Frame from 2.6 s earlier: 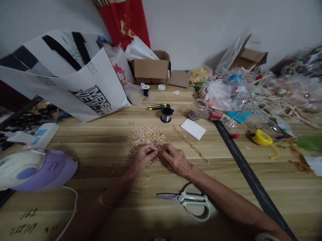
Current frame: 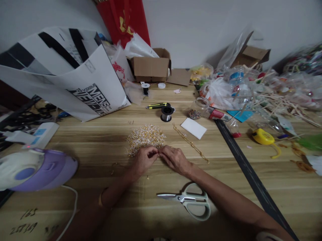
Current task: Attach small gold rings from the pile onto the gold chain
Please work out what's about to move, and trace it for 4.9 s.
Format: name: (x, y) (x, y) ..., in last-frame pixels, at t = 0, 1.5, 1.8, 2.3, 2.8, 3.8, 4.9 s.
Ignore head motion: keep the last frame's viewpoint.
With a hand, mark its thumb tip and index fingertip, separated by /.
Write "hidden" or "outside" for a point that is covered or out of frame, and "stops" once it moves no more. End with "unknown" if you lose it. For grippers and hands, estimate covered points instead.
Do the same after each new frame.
left hand: (159, 155)/(159, 156) (158, 153)/(158, 154) (160, 154)/(159, 154) (160, 151)/(157, 152) (159, 149)/(155, 152) (161, 152)/(158, 154) (159, 148)/(156, 150)
right hand: (161, 156)/(159, 156) (160, 152)/(161, 154) (161, 150)/(162, 154) (162, 151)/(161, 145) (157, 163)/(159, 155) (158, 159)/(159, 153) (161, 153)/(161, 155)

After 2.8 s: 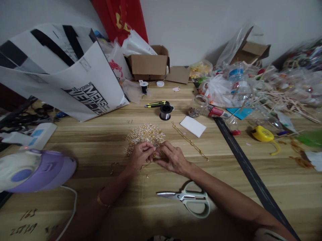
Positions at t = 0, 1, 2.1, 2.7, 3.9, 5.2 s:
right hand: (156, 162)/(158, 154) (157, 158)/(158, 152) (160, 152)/(160, 154) (161, 151)/(160, 153) (161, 153)/(158, 153) (160, 155)/(160, 155)

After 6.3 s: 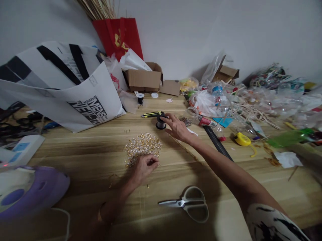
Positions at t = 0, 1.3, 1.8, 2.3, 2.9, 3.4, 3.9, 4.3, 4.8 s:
thin gold chain with small rings: (152, 166) (155, 165) (154, 165) (155, 165) (154, 165) (154, 165) (155, 163) stops
left hand: (158, 163)/(158, 164) (159, 158)/(156, 159) (158, 157)/(157, 158) (158, 157)/(156, 158) (158, 156)/(156, 158) (158, 157)/(156, 157) (156, 158)/(156, 156) (157, 158)/(159, 157) (156, 160)/(162, 155)
right hand: (166, 130)/(161, 119) (158, 158)/(155, 157) (157, 160)/(158, 159) (158, 158)/(158, 159) stops

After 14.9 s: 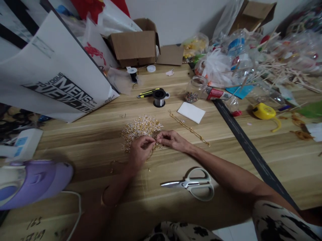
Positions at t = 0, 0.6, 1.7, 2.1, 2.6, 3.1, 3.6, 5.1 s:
right hand: (157, 141)/(159, 144) (158, 141)/(159, 143) (158, 141)/(159, 142) (159, 138)/(159, 140) (161, 136)/(163, 138) (160, 137)/(161, 138) (159, 139)/(157, 141) (158, 142)/(159, 141)

